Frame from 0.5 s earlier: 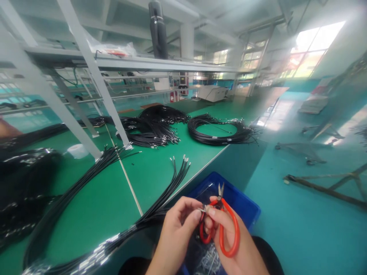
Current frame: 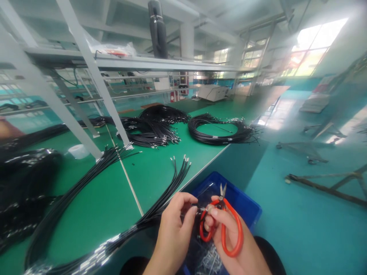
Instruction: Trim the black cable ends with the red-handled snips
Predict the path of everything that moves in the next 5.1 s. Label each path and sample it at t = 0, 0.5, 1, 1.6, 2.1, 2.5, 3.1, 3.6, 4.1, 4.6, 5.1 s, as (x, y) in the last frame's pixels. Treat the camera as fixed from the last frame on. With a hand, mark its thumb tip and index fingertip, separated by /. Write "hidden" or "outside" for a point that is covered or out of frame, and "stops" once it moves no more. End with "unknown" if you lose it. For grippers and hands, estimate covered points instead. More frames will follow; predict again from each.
red-handled snips: (223, 214) (223, 213) (225, 214) (221, 224) (217, 234) (215, 235) (217, 232) (219, 233) (219, 229) (232, 218) (234, 223)
black cable: (200, 208) (204, 211) (203, 211) (199, 206) (198, 203) (197, 201) (202, 201) (201, 201) (203, 201) (211, 207) (207, 205)
left hand: (198, 209)/(202, 207) (205, 217)/(207, 219) (205, 216)/(203, 222) (202, 210)/(200, 214) (199, 207)/(199, 208) (198, 204)/(198, 204) (201, 207)/(202, 207) (201, 205)/(204, 204) (201, 205)/(205, 206) (209, 210)/(213, 215) (205, 208)/(205, 214)
right hand: (213, 206)/(214, 199) (213, 203)/(212, 199) (207, 205)/(215, 196) (212, 214)/(215, 205) (198, 232)/(200, 228) (199, 239)/(201, 231) (199, 226)/(202, 222) (204, 231)/(205, 231) (204, 224)/(204, 228) (216, 204)/(222, 198) (216, 219)/(216, 205)

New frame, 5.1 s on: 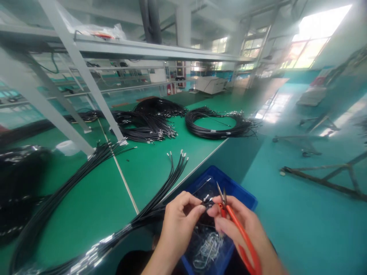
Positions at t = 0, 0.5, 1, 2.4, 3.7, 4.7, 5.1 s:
red-handled snips: (233, 222) (228, 231) (226, 225) (224, 226) (222, 208) (224, 214) (223, 222)
left hand: (202, 206)/(202, 212) (203, 206)/(200, 211) (201, 206)/(198, 210) (200, 207)/(198, 212) (203, 212)/(200, 221) (203, 212)/(203, 221) (197, 206)/(196, 214)
right hand: (214, 218)/(214, 203) (217, 233)/(210, 227) (218, 224)/(207, 221) (216, 223)/(207, 223) (205, 205)/(209, 192) (207, 203)/(216, 193) (207, 219)/(210, 203)

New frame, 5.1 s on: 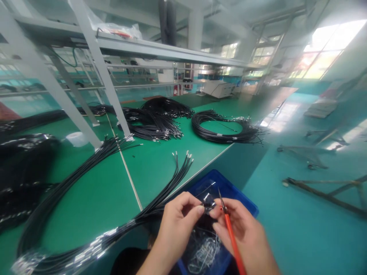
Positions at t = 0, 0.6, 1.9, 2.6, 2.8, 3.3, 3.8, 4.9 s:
red-handled snips: (229, 226) (228, 232) (221, 215) (229, 234) (227, 234) (225, 236) (221, 231) (238, 218)
black cable: (205, 205) (202, 204) (207, 208) (199, 202) (200, 202) (195, 202) (196, 205) hidden
left hand: (203, 207)/(202, 215) (203, 207)/(200, 212) (206, 208)/(207, 219) (198, 204)/(198, 214) (199, 205)/(199, 216) (194, 202)/(195, 215) (195, 207)/(196, 216) (214, 227)/(216, 229)
right hand: (213, 221)/(216, 205) (219, 236)/(209, 228) (207, 204)/(213, 193) (220, 242)/(211, 229) (219, 245)/(208, 233) (218, 245)/(209, 240) (214, 234)/(203, 231) (219, 211)/(219, 201)

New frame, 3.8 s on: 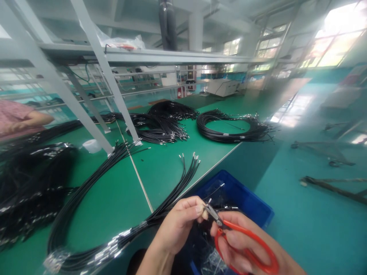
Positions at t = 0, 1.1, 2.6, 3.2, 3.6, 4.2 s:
red-handled snips: (232, 233) (249, 220) (258, 218) (246, 217) (247, 218) (241, 218)
black cable: hidden hidden (229, 219) (224, 217) (225, 223) (222, 216)
left hand: (205, 208)/(206, 218) (225, 229)/(227, 231) (229, 225)/(226, 232) (227, 226)/(223, 235) (226, 230)/(218, 239) (223, 221)/(220, 227)
right hand: (225, 236)/(214, 232) (229, 212)/(229, 202) (238, 203)/(245, 194) (233, 207)/(235, 199) (229, 206)/(236, 197) (228, 207)/(231, 201)

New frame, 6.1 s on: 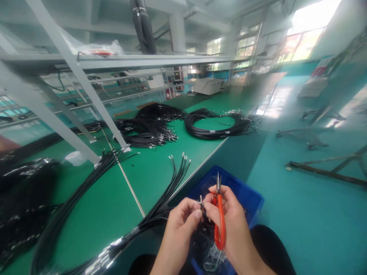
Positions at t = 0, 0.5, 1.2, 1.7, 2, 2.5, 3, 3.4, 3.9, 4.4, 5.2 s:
red-handled snips: (220, 209) (211, 214) (215, 228) (217, 227) (219, 231) (218, 228) (228, 217) (227, 215) (217, 219) (224, 230) (223, 226)
left hand: (203, 209)/(202, 218) (205, 211)/(205, 218) (198, 206)/(200, 207) (200, 205)/(202, 207) (199, 204)/(201, 206) (199, 205)/(203, 207) (204, 211)/(206, 213) (205, 215)/(210, 217) (205, 213)/(210, 216) (196, 205)/(199, 209) (197, 207)/(199, 211)
right hand: (204, 201)/(211, 191) (207, 208)/(207, 197) (199, 225)/(198, 224) (203, 220)/(203, 224) (209, 233)/(205, 233) (205, 225)/(205, 227) (210, 210)/(216, 197) (209, 207)/(214, 197) (210, 210)/(212, 201) (221, 239)/(210, 230) (214, 230)/(207, 226)

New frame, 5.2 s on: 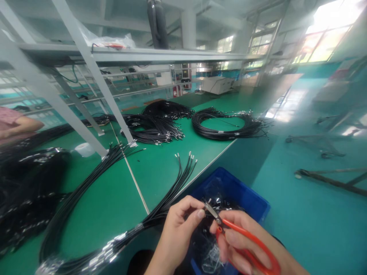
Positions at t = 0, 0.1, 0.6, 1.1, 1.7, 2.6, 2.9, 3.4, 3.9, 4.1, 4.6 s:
red-handled snips: (233, 233) (233, 233) (235, 239) (234, 236) (232, 237) (233, 234) (233, 246) (229, 221) (239, 238) (234, 234) (238, 243)
black cable: (205, 206) (205, 206) (205, 206) (207, 209) (206, 207) (205, 208) (204, 207) (215, 212) (202, 207) (204, 207) (206, 209)
left hand: (205, 210)/(207, 214) (205, 209)/(207, 214) (206, 211)/(205, 214) (206, 213)/(205, 215) (206, 211)/(204, 215) (207, 213)/(205, 215) (207, 213)/(204, 216) (214, 217)/(215, 223) (203, 210)/(202, 215) (204, 212)/(203, 217) (205, 214)/(205, 216)
right hand: (223, 236)/(215, 231) (222, 235)/(215, 232) (226, 247)/(217, 240) (224, 237)/(218, 238) (214, 244)/(217, 237) (224, 235)/(217, 231) (219, 253)/(220, 243) (213, 206)/(222, 196) (226, 251)/(214, 235) (224, 241)/(215, 237) (223, 249)/(221, 239)

